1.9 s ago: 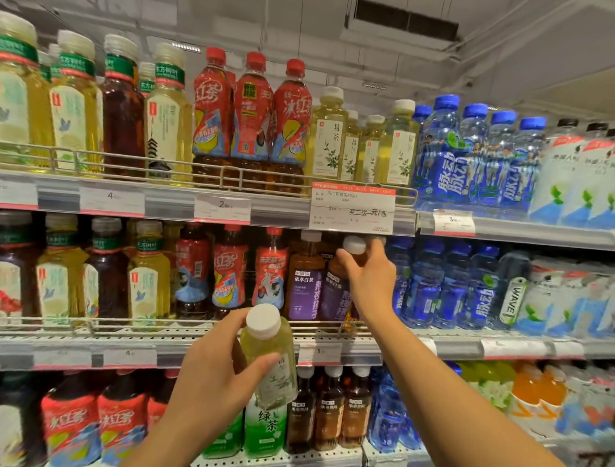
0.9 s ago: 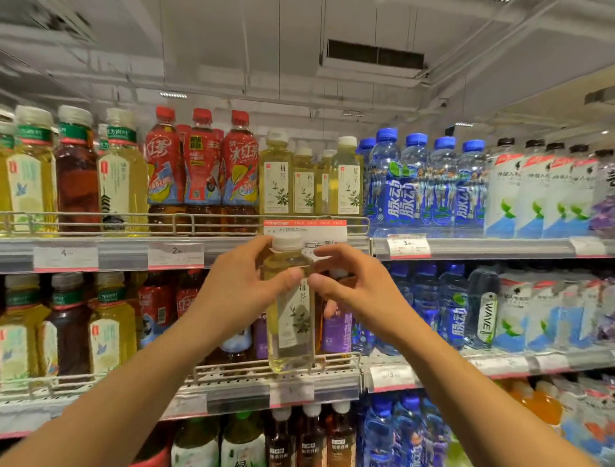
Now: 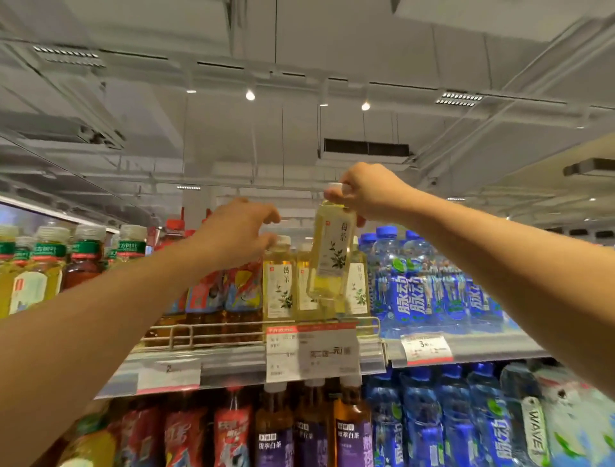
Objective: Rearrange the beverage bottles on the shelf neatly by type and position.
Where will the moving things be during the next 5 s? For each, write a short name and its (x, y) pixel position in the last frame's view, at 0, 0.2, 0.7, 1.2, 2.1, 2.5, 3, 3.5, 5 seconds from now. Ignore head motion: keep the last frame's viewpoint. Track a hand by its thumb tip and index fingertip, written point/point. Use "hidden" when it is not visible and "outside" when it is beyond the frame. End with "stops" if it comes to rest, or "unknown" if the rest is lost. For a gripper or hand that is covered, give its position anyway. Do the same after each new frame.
pale yellow tea bottle with white leaf label: (332, 246) (324, 263) (316, 283) stops
amber tea bottle with purple label: (353, 431) (353, 431) (353, 431) (353, 431) (353, 431) (353, 431) (353, 431) (353, 431) (354, 446)
amber tea bottle with purple label: (275, 433) (275, 433) (275, 433) (275, 433) (275, 433) (275, 433) (275, 433) (275, 433) (275, 448)
left hand: (278, 234)/(280, 216) (285, 233)/(287, 214) (292, 244)/(290, 239) (297, 243)/(287, 240) (294, 243)/(292, 241) (291, 240)/(290, 241) (299, 245)/(301, 236) (301, 331)/(304, 314) (278, 406)/(261, 406)
right hand: (324, 190)/(347, 209) (309, 209)/(329, 220) (302, 242)/(324, 251) (300, 242)/(323, 250) (339, 242)/(346, 244) (336, 243)/(346, 244) (340, 244)/(342, 221) (361, 315)/(359, 293) (306, 392)/(316, 393)

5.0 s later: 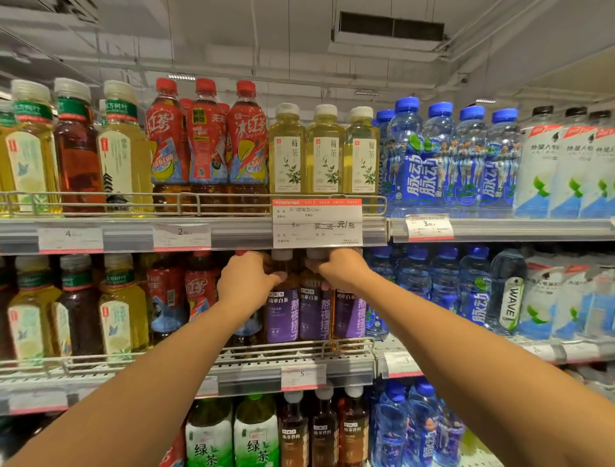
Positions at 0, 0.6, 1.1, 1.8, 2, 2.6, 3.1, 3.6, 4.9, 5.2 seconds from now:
left hand: (285, 272)/(269, 272) (291, 266)/(270, 264) (290, 276)/(274, 260) (292, 349)/(284, 301) (292, 352)/(286, 306) (294, 350)/(280, 305) (307, 346)/(288, 303) (288, 361)/(280, 328) unknown
right hand: (310, 263)/(319, 266) (313, 264)/(314, 255) (324, 271)/(325, 260) (347, 299)/(363, 286) (347, 298)/(364, 286) (351, 300)/(360, 287) (349, 301)/(360, 288) (362, 327)/(368, 303) outside unknown

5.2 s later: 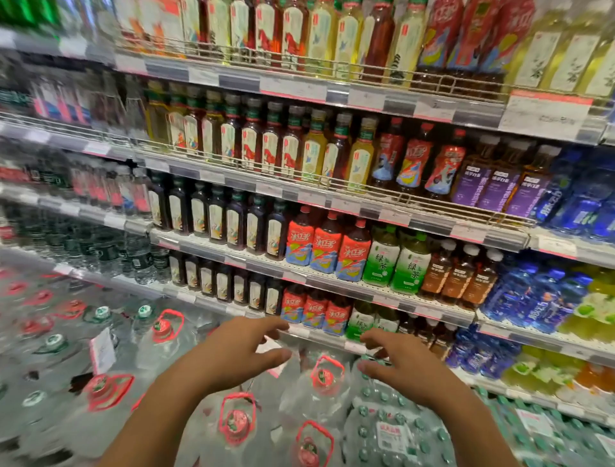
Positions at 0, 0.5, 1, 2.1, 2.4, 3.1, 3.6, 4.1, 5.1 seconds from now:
yellow tea bottle with green neck band and bird label: (212, 128) (212, 128) (212, 128) (212, 128) (212, 128) (210, 128) (211, 131) (204, 132) (170, 158)
dark tea bottle with green neck band and crane label: (337, 152) (337, 152) (337, 152) (337, 152) (337, 152) (337, 152) (337, 152) (335, 154) (282, 132)
left hand: (289, 352)/(290, 324) (264, 302)/(269, 281) (270, 215)/(276, 196) (248, 190)/(256, 172) (246, 188)/(255, 175) (218, 107)/(206, 106) (217, 107)/(206, 108) (213, 124)/(209, 111) (181, 141)/(183, 131)
right hand: (357, 362)/(356, 338) (321, 308)/(323, 294) (317, 231)/(322, 223) (305, 125)/(315, 131) (314, 131)/(322, 133) (309, 134)/(322, 128) (344, 138)/(353, 131) (329, 126)/(348, 135) (273, 96)/(286, 92)

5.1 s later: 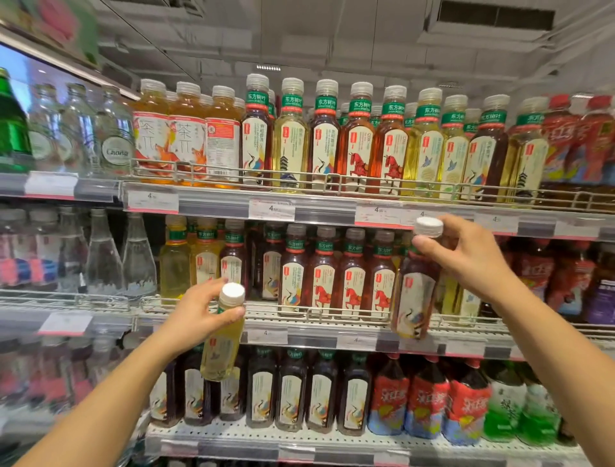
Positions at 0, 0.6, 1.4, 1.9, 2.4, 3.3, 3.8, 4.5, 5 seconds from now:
yellow tea bottle with green neck band and bird label: (223, 335) (198, 351) (195, 355) (200, 352) (284, 362) (463, 381) (501, 294) (461, 271) (449, 283)
dark tea bottle with green neck band and crane label: (417, 281) (275, 259) (256, 272) (260, 270) stops
left hand: (251, 311)/(244, 289) (225, 322)/(225, 298) (227, 323)/(223, 295) (229, 323)/(224, 303) (307, 322)/(292, 311) (432, 343)/(412, 322) (403, 357)/(393, 326) (406, 351)/(395, 330) (411, 345)/(398, 324)
right hand: (414, 239)/(418, 229) (294, 230)/(302, 218) (256, 237)/(272, 243) (258, 254)/(272, 244) (311, 351)/(320, 314) (450, 377)/(451, 342) (493, 291)/(500, 269) (450, 273)/(465, 246) (435, 279)/(450, 258)

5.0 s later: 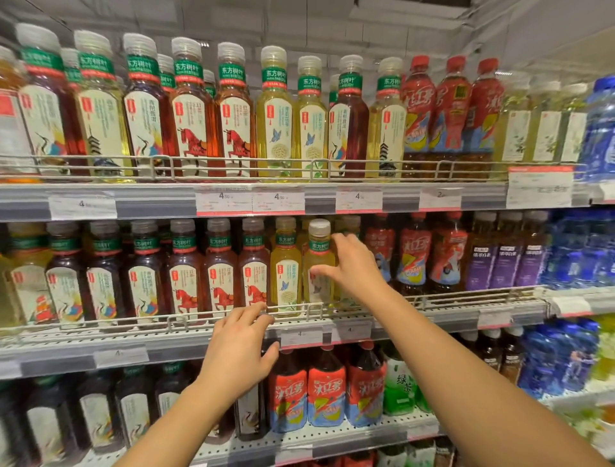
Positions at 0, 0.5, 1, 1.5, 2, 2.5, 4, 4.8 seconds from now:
yellow tea bottle with green neck band and bird label: (285, 270) (288, 268) (289, 267) (291, 267) (295, 267) stops
yellow tea bottle with green neck band and bird label: (348, 231) (348, 231) (373, 257) (372, 258) (369, 261) (364, 261) (359, 265) (359, 265)
left hand: (278, 344)/(273, 321) (287, 262)/(276, 232) (297, 273)/(276, 239) (300, 275)/(280, 247) (303, 276)/(284, 244) (299, 292)/(299, 250) (76, 251)/(44, 239) (74, 250)/(48, 247)
right hand: (308, 267)/(328, 242) (312, 262)/(337, 253) (341, 267)/(369, 259) (343, 275)/(369, 269) (346, 277)/(369, 272) (351, 277)/(380, 254) (238, 274)/(270, 263) (241, 276)/(269, 260)

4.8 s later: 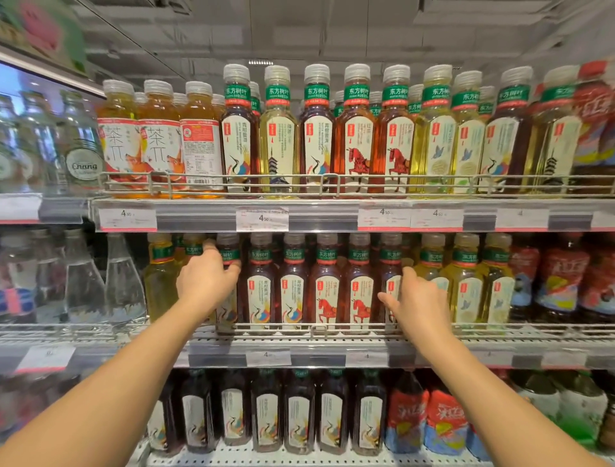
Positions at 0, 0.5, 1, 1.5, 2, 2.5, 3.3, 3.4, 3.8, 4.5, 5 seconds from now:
yellow tea bottle with green neck band and orange picture label: (193, 246) (193, 246) (193, 246) (193, 246) (194, 292) (194, 289) (194, 291) (194, 292) (195, 290) (189, 289) (186, 288)
left hand: (236, 258)/(215, 254) (235, 259)/(215, 252) (176, 286)/(176, 277) (171, 289)/(142, 270) (178, 281)/(147, 264) (174, 290)/(144, 262) (167, 277)/(159, 262) (176, 273)/(161, 268) (172, 272)/(171, 264) (158, 279)/(169, 258) (159, 277)/(149, 256)
right hand: (379, 290)/(406, 275) (384, 290)/(412, 266) (356, 305)/(360, 293) (209, 279)/(211, 261) (183, 254)/(187, 253) (194, 256)/(195, 255) (194, 258)/(190, 253) (192, 258)/(190, 252) (193, 259)/(191, 250) (187, 252)/(189, 250) (191, 276)/(189, 240)

